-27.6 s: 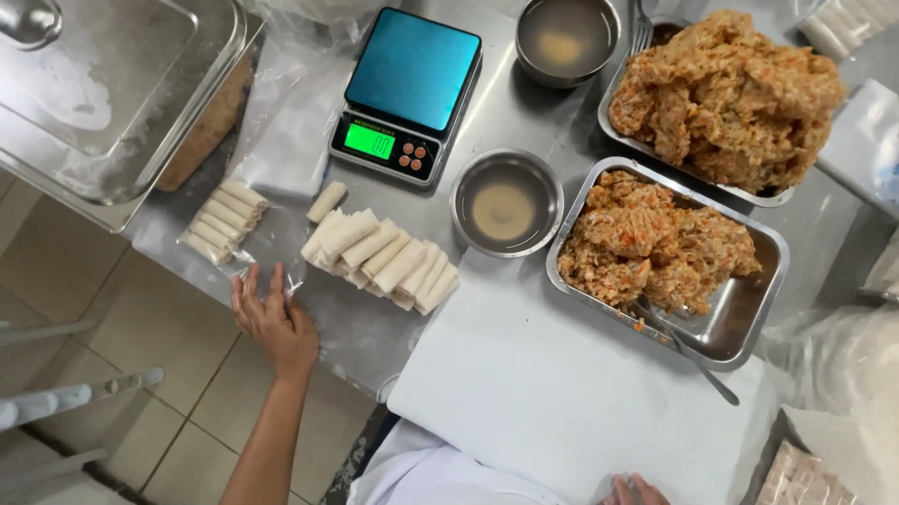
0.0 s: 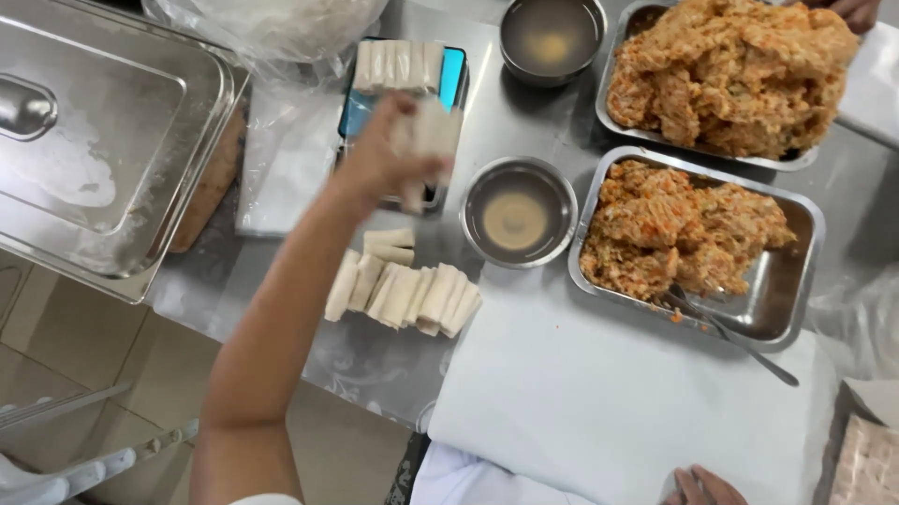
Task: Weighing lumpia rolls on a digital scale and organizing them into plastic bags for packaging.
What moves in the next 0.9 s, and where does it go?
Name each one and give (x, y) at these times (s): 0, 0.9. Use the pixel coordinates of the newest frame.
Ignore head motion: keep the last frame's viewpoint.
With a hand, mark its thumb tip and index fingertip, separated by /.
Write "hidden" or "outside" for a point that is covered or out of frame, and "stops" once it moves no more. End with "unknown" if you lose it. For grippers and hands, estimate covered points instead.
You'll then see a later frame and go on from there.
handful of loose lumpia rolls: (428, 143) (671, 450)
left hand: (448, 164)/(420, 113) (401, 200)/(384, 120)

